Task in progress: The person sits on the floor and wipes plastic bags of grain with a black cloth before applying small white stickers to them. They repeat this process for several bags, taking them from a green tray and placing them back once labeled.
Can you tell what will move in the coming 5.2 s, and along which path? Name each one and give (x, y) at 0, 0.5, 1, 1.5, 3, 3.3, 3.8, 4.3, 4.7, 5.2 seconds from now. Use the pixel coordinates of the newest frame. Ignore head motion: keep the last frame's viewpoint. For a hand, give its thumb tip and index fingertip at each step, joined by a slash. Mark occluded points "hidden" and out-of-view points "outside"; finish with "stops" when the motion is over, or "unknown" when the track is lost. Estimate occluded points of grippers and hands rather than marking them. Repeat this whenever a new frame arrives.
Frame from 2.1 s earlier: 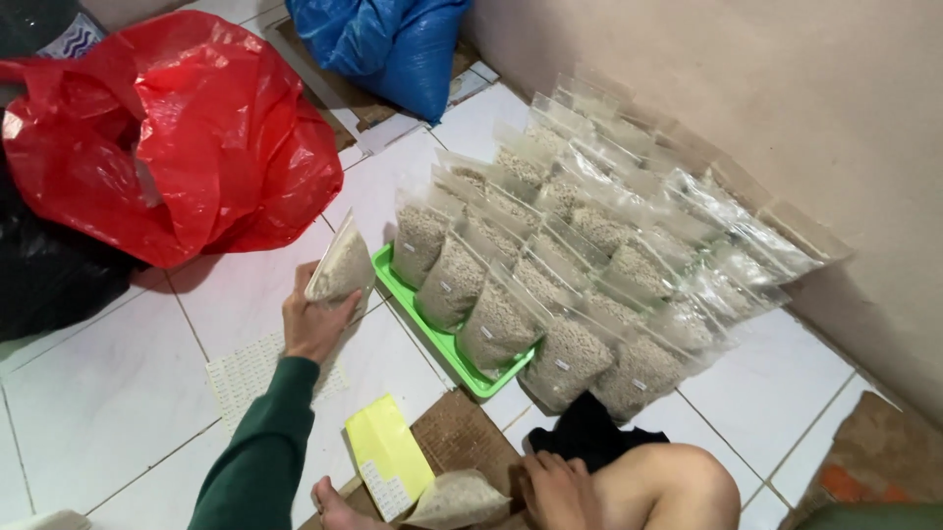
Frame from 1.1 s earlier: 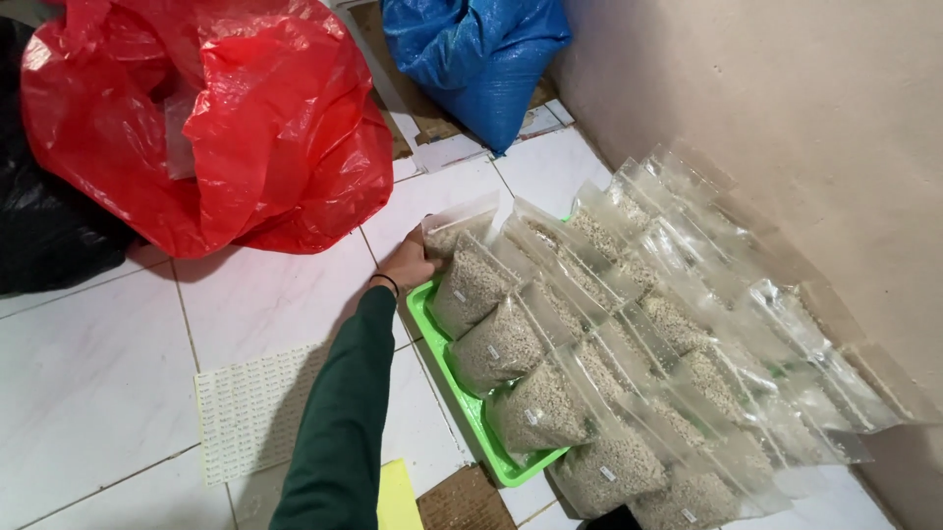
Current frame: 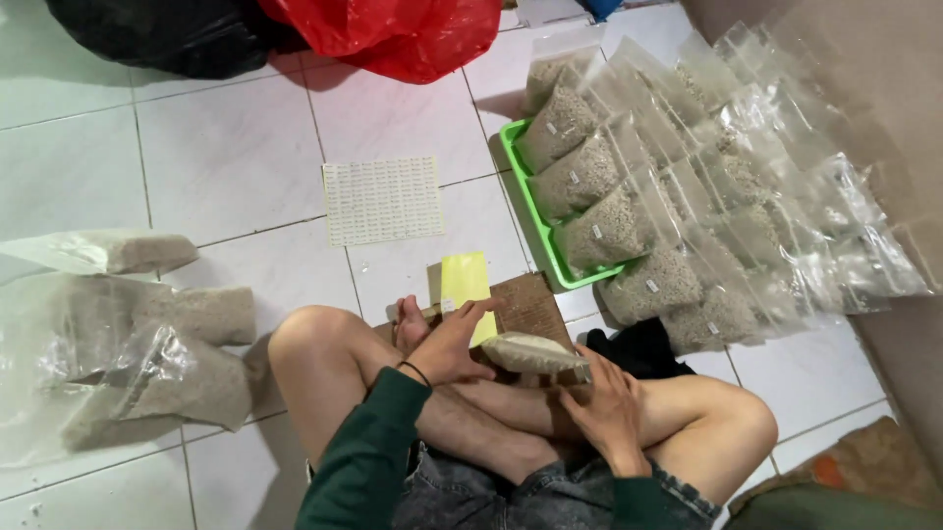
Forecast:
clear plastic bag of grain: (530, 355) (533, 331) (516, 325) (496, 310) (503, 332) (485, 322) (481, 294) (500, 324) (483, 301) (494, 289)
black cloth: (638, 349) (638, 349) (635, 347) (608, 338) (619, 338) (495, 288) (494, 370) (558, 301) (544, 351) (511, 372)
left hand: (485, 380)/(508, 306) (513, 368)/(514, 321) (508, 335)/(509, 312) (496, 304)/(493, 278) (515, 329)/(513, 284) (439, 287)/(427, 295) (427, 271)/(459, 260) (490, 308)/(499, 270) (469, 287)/(471, 259) (485, 287)/(479, 255)
right hand: (561, 391)/(574, 346) (517, 359)/(550, 366) (577, 342)/(585, 329) (609, 348)/(621, 334) (654, 310)/(645, 319) (473, 307)/(488, 293) (480, 401)/(457, 379) (568, 321)/(564, 309) (534, 364)/(549, 337) (538, 363)/(519, 342)

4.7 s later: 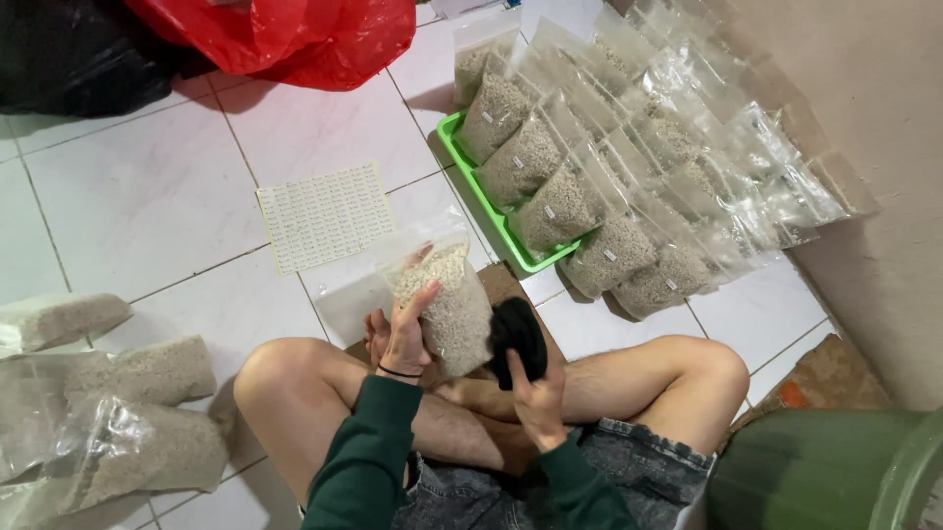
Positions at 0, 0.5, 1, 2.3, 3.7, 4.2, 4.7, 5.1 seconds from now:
clear plastic bag of grain: (448, 302) (459, 289) (457, 299) (450, 297) (464, 342) (481, 337) (545, 275) (546, 275)
black cloth: (517, 340) (489, 367) (565, 321) (475, 363) (572, 317) (593, 325) stops
yellow sticker sheet: (414, 289) (414, 289) (414, 289) (414, 289) (414, 289) (414, 289) (414, 289) (437, 305)
left hand: (431, 290)/(429, 261) (447, 288)/(436, 256) (458, 289)/(438, 261) (404, 287)/(420, 269) (439, 307)/(464, 253) (464, 309)/(469, 258) (445, 292)/(425, 271) (419, 299)/(396, 276)
right hand: (509, 355)/(520, 325) (513, 353)/(491, 336) (554, 309)/(557, 305) (444, 415)/(451, 355) (569, 324)/(573, 311) (482, 366)/(481, 326) (514, 302)/(547, 280) (521, 289)/(567, 273)

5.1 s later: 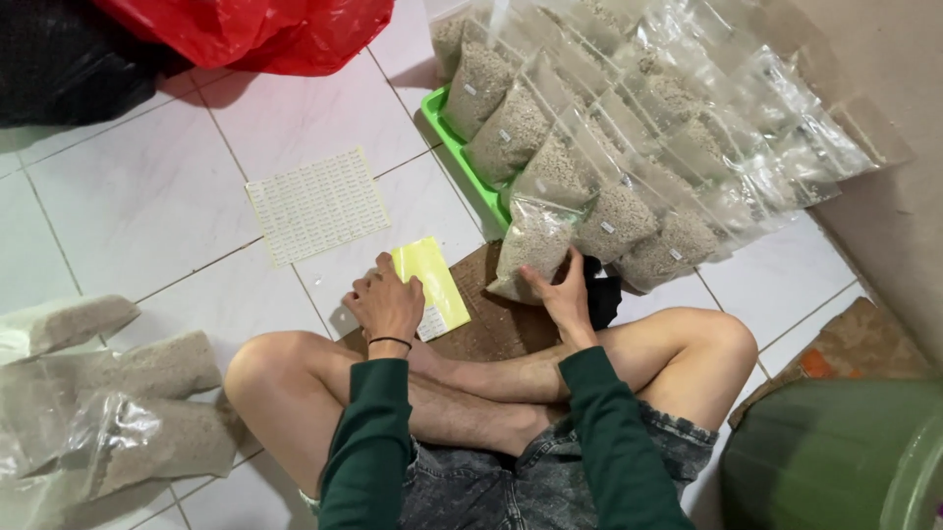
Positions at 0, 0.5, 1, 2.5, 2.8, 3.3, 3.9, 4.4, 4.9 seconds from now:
yellow sticker sheet: (430, 287) (451, 284) (479, 262) (504, 246) (489, 250) (436, 265) stops
small white sticker: hidden hidden hidden hidden (452, 268) (464, 268) (499, 281) (541, 262) (538, 252)
left hand: (414, 282)/(390, 260) (440, 280)/(419, 253) (444, 270)/(424, 248) (473, 282)/(472, 279) (449, 271)/(448, 267) (456, 272)/(456, 271) (478, 298)/(499, 288) (487, 308)/(493, 281) (520, 251)/(494, 219)
right hand: (514, 265)/(564, 246) (502, 297)/(503, 282) (489, 280)/(494, 278) (491, 285)/(495, 276) (488, 282)/(492, 273) (485, 291)/(478, 304) (505, 288)/(500, 285) (549, 269)/(547, 267) (547, 256)/(546, 256)

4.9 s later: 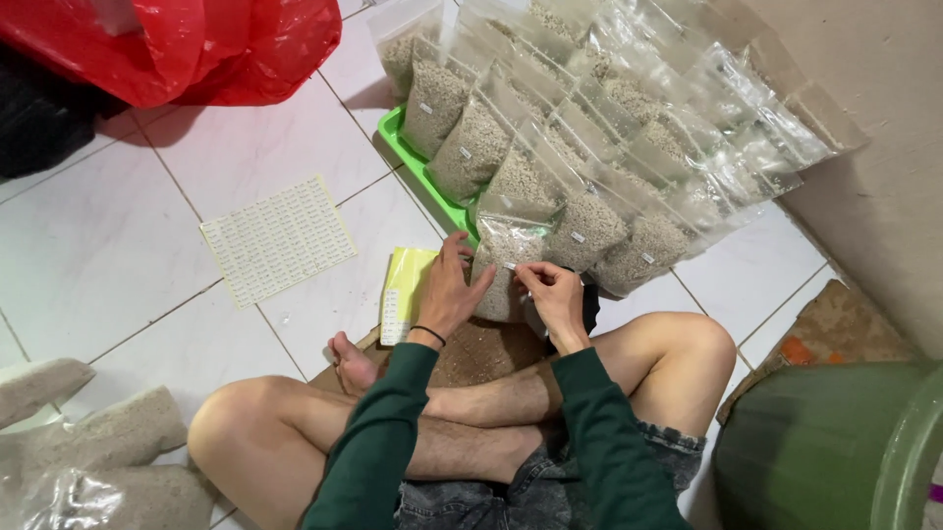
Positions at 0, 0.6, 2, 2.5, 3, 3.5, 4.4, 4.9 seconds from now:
clear plastic bag of grain: (505, 266) (511, 261) (504, 262) (496, 267) (504, 254) (384, 129) stops
small white sticker: (510, 266) (515, 265) (508, 262) (498, 266) (491, 276) (374, 129) (364, 125) (364, 125)
left hand: (491, 268)/(462, 238) (507, 263)/(469, 233) (456, 262)/(458, 262) (490, 297)/(462, 263) (488, 314)/(462, 250) (412, 252)/(381, 239) (409, 246)/(402, 237) (408, 305)/(412, 280)
right hand: (519, 270)/(518, 270) (522, 269)/(526, 267) (482, 341)/(474, 323) (503, 263)/(536, 252) (473, 291)/(541, 245) (364, 155)/(416, 129) (391, 158)/(414, 143) (450, 327)/(441, 307)

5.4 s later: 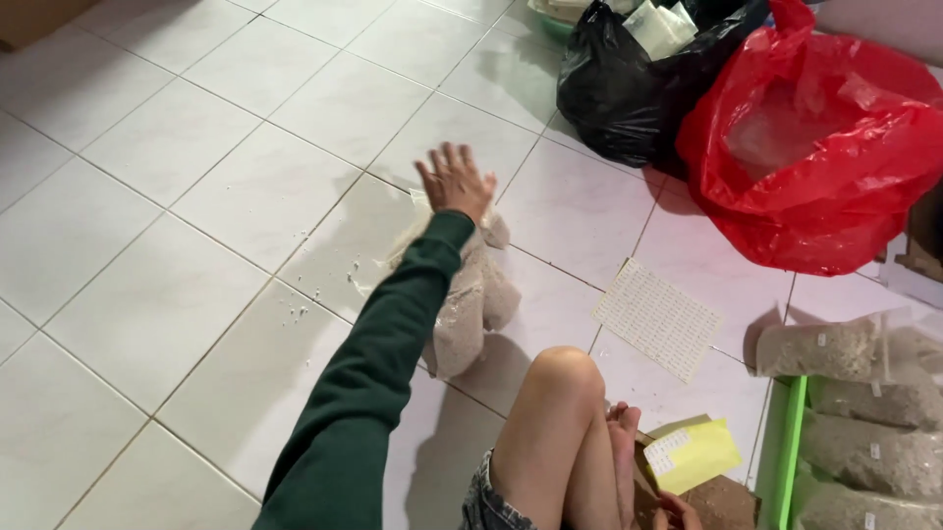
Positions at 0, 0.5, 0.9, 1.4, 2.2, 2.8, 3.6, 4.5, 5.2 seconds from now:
clear plastic bag of grain: (486, 224) (485, 212) (626, 265) outside outside outside outside (752, 527) outside
black cloth: outside outside outside outside outside outside outside (765, 499) (789, 511)
left hand: (490, 174)/(460, 154) (486, 174)/(482, 176) (630, 237)/(628, 243) outside (776, 519)/(764, 504) (779, 513)/(775, 516) outside/(793, 518) outside/(773, 501) (778, 472)/(814, 500)
right hand: (657, 504)/(663, 487) (650, 519)/(651, 505) (672, 528)/(674, 510) outside outside outside outside (763, 503)/(774, 511) (746, 494)/(786, 504)

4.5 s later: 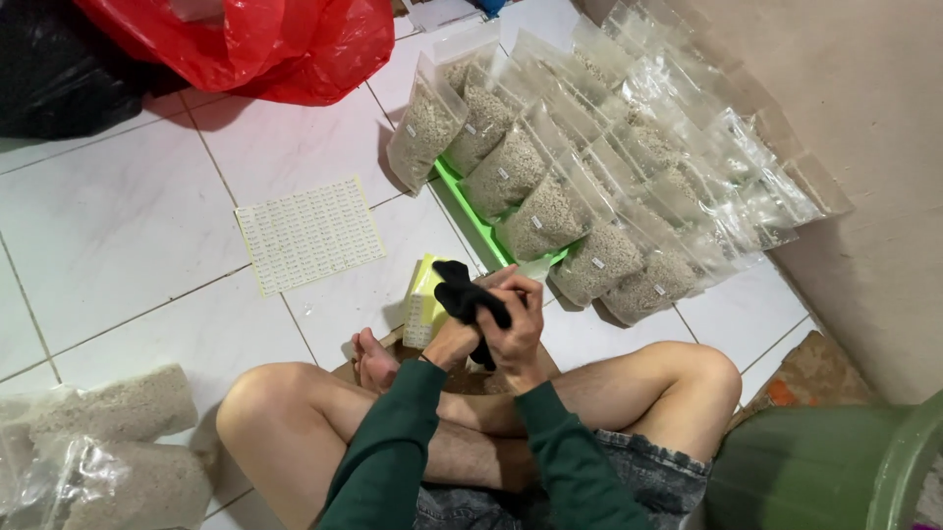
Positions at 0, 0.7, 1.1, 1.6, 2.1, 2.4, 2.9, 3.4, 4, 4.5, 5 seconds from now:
clear plastic bag of grain: (508, 294) (491, 326) (494, 328) (503, 325) (489, 336) (484, 333) (501, 328) (501, 325) (497, 325) (491, 330) (497, 315)
black cloth: (470, 302) (483, 294) (487, 292) (544, 286) (502, 292) (490, 293) (533, 281) (512, 301) (531, 289) (508, 296) (551, 311)
left hand: (497, 328)/(495, 274) (459, 276)/(498, 260) (482, 289)/(497, 279) (508, 312)/(519, 272) (494, 322)/(505, 284) (479, 338)/(502, 314) (499, 332)/(514, 277) (494, 337)/(512, 266) (488, 328)/(511, 278) (490, 325)/(511, 277) (502, 327)/(494, 275)
right hand: (474, 303)/(484, 298) (460, 311)/(484, 288) (484, 289)/(498, 291) (540, 288)/(550, 274) (504, 305)/(527, 283) (481, 296)/(486, 283) (531, 276)/(538, 264) (516, 312)/(526, 303) (528, 298)/(534, 280) (513, 306)/(521, 293) (565, 280)/(585, 272)

